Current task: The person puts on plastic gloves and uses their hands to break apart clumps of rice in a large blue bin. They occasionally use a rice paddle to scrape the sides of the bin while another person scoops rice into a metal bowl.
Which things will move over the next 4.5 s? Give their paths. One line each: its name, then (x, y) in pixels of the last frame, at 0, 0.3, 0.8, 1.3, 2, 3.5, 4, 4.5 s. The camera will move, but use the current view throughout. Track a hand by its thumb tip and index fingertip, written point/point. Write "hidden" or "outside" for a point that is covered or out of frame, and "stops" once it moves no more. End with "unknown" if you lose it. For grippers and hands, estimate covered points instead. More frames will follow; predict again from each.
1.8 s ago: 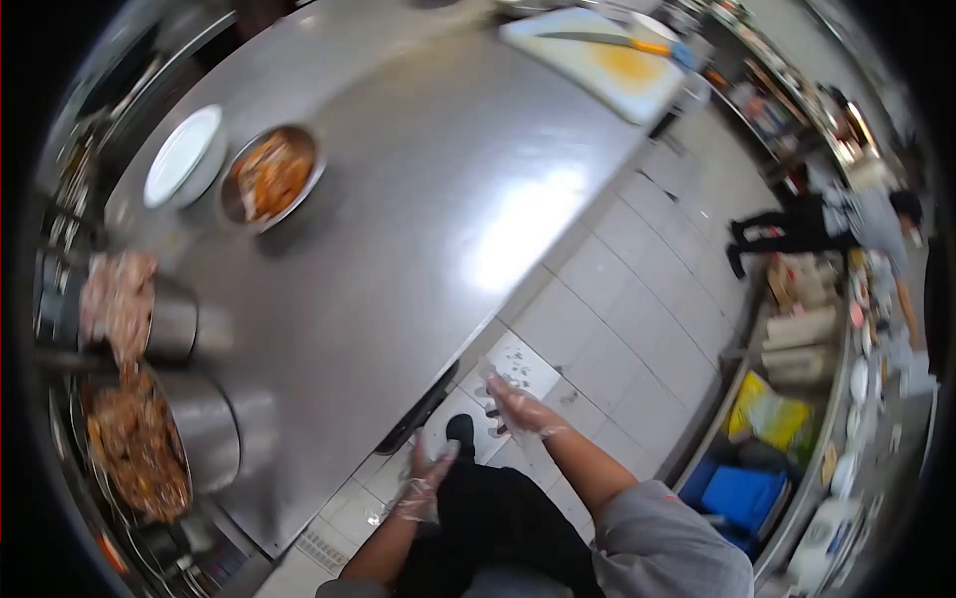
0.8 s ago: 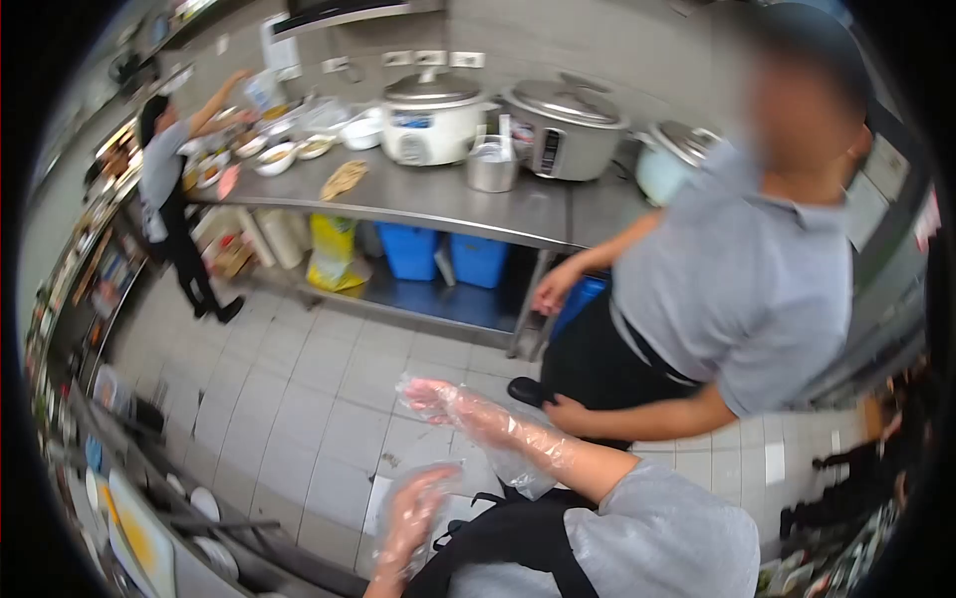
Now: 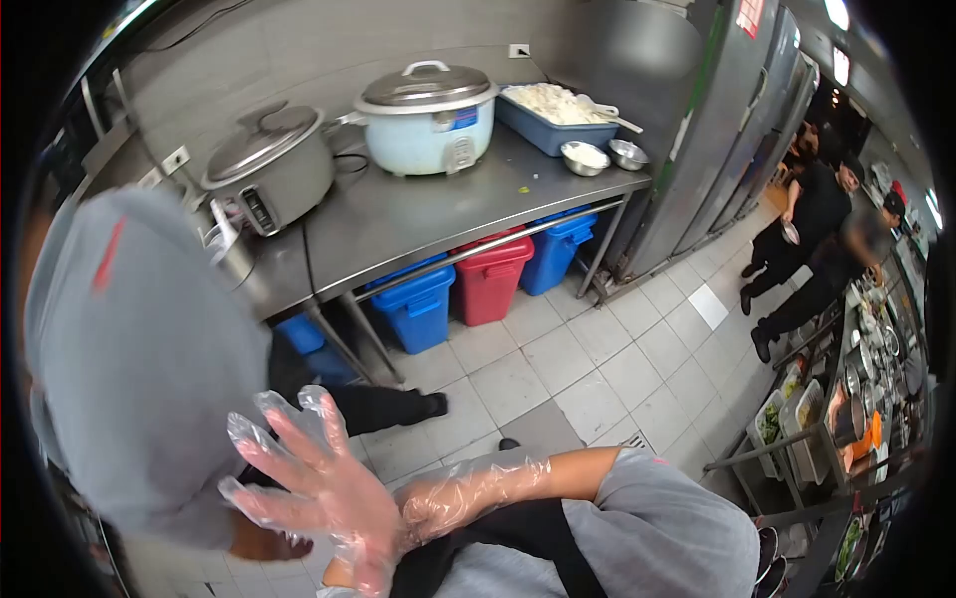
steel bowl with rice: (584, 157) (584, 157) (584, 157) (584, 156) (515, 147) stops
empty steel bowl: (627, 154) (627, 154) (627, 154) (628, 160) (562, 176) stops
beige pronged rice paddle: (614, 118) (614, 118) (614, 118) (614, 118) (614, 118) (613, 102) (574, 98) (546, 108)
left hand: outside/(221, 492) (511, 242)/(430, 183) (576, 170)/(560, 151) (572, 153)/(555, 159) (520, 156)/(509, 160) (549, 148)/(530, 147) (548, 143)/(530, 138) (558, 134)/(540, 125)
right hand: (406, 550)/(408, 543) (516, 361)/(511, 362) (616, 195)/(615, 202) (638, 164)/(646, 170) (592, 138)/(585, 139) (618, 117)/(619, 109) (596, 115)/(584, 102) (595, 103)/(590, 99)

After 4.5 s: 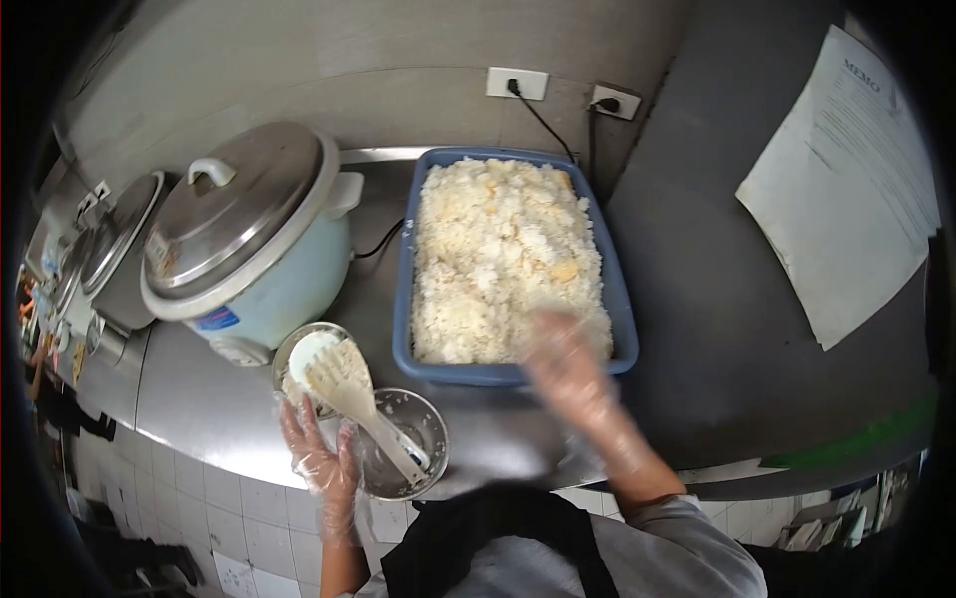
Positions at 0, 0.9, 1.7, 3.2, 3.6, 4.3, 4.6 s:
cooked white rice: (505, 262) (519, 253) (525, 233) (521, 250) (524, 244) (513, 261) (509, 259)
left hand: (345, 427)/(304, 397) (523, 261)/(483, 205) (547, 188)/(534, 143) (539, 203)/(501, 177) (526, 111)/(497, 146) (511, 157)/(481, 148) (507, 204)/(470, 183)
right hand: (525, 352)/(540, 313) (590, 229)/(571, 240) (548, 163)/(548, 151) (535, 235)/(531, 190) (542, 142)/(546, 135) (522, 173)/(527, 176) (525, 299)/(501, 282)

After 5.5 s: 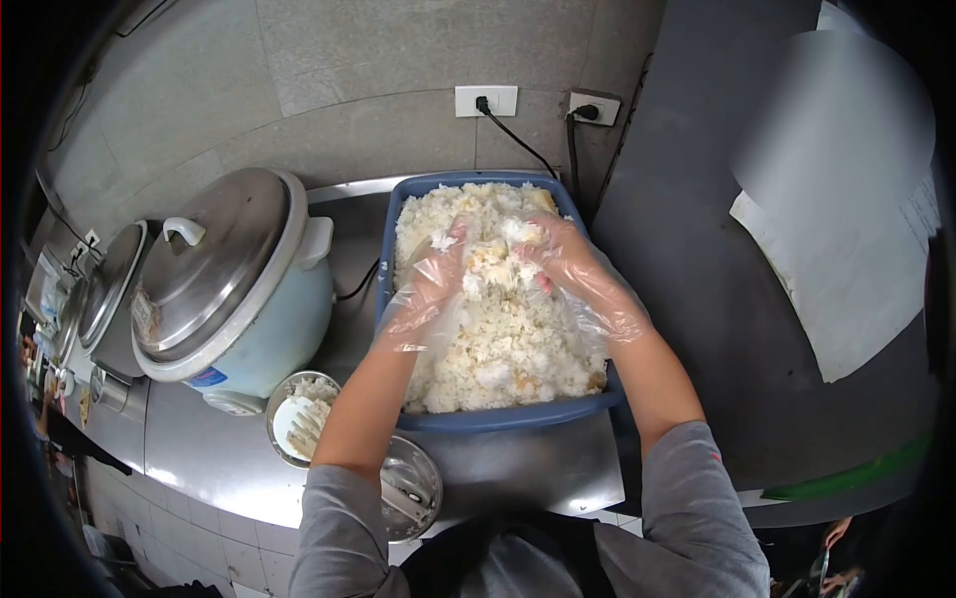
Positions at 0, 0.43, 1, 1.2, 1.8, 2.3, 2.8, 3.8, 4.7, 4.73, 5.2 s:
left hand: (464, 228)/(454, 231) (488, 255)/(454, 196) (466, 396)/(441, 303) (496, 369)/(440, 296) (503, 253)/(470, 204) (493, 155)/(469, 171) (472, 230)/(460, 201) (504, 244)/(470, 234) (511, 311)/(493, 238) (509, 304)/(491, 233) (503, 261)/(480, 228)
right hand: (515, 245)/(520, 232) (521, 235)/(528, 239) (559, 390)/(563, 325) (530, 373)/(534, 299) (494, 205)/(507, 182) (520, 181)/(529, 164) (480, 360)/(474, 298) (506, 217)/(523, 202) (527, 309)/(508, 260) (527, 297)/(507, 254) (515, 207)/(521, 191)

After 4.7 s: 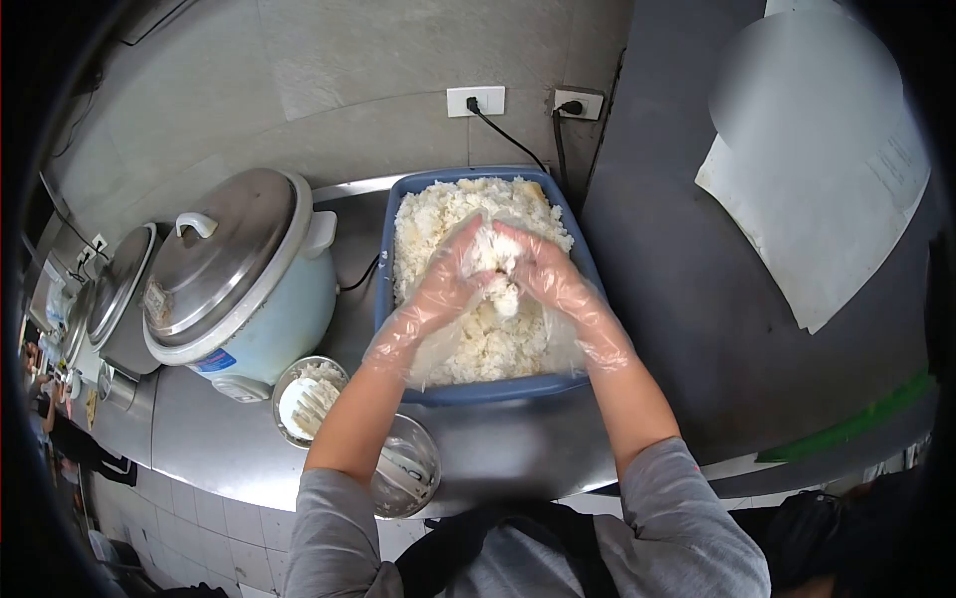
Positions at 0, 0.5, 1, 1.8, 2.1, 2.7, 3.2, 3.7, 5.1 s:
left hand: (497, 278)/(479, 215) (491, 240)/(469, 212) (467, 229)/(440, 231) (491, 286)/(484, 277) (459, 276)/(454, 250) (477, 272)/(471, 257) (473, 272)/(463, 252) (483, 280)/(464, 222) (487, 218)/(470, 213)
right hand: (513, 271)/(495, 234) (502, 193)/(507, 179) (460, 294)/(460, 271) (532, 251)/(535, 244) (522, 242)/(526, 217) (495, 310)/(492, 282) (533, 187)/(541, 186) (510, 192)/(514, 188) (504, 201)/(504, 204)

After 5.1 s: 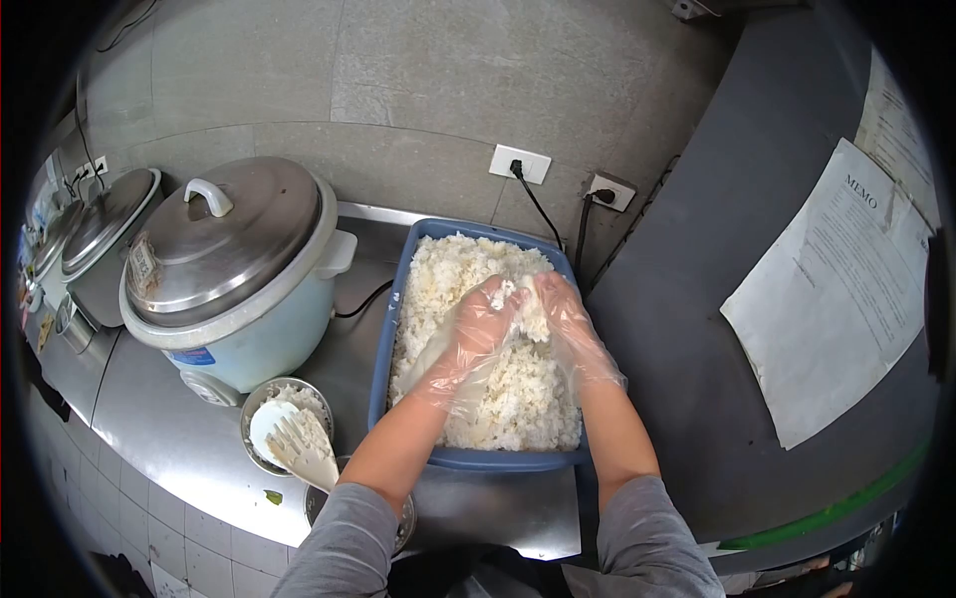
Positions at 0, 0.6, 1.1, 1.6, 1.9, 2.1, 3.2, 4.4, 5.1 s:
left hand: (520, 294)/(499, 282) (493, 311)/(500, 289) (512, 322)/(504, 301) (512, 301)/(481, 286) (503, 316)/(468, 281) (508, 368)/(500, 291) (503, 324)/(495, 289) (544, 378)/(531, 316) (493, 287)/(486, 256)
right hand: (534, 278)/(530, 279) (532, 295)/(535, 286) (538, 287)/(534, 278) (539, 278)/(546, 289) (507, 375)/(510, 353) (538, 381)/(526, 364) (532, 317)/(535, 299) (522, 383)/(532, 327) (520, 262)/(523, 267)

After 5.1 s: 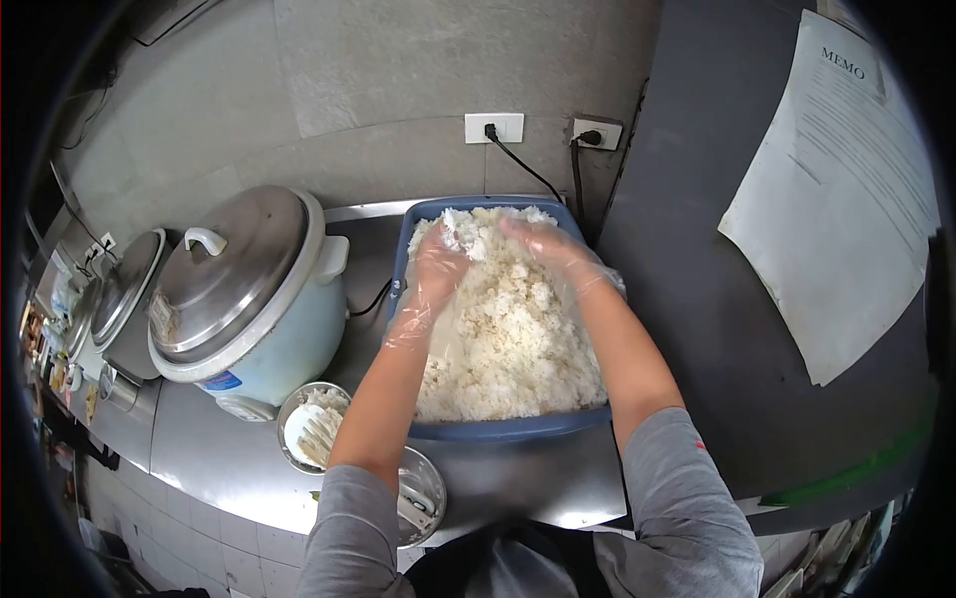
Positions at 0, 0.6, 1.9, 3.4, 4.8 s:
cooked white rice: (500, 314) (499, 316) (508, 315) (498, 293) (494, 309)
left hand: (478, 254)/(465, 225) (477, 359)/(475, 304) (484, 282)/(461, 280) (511, 238)/(495, 204) (495, 314)/(484, 282)
right hand: (501, 223)/(514, 228) (538, 349)/(519, 318) (577, 254)/(568, 262) (511, 231)/(513, 213) (530, 401)/(488, 374)

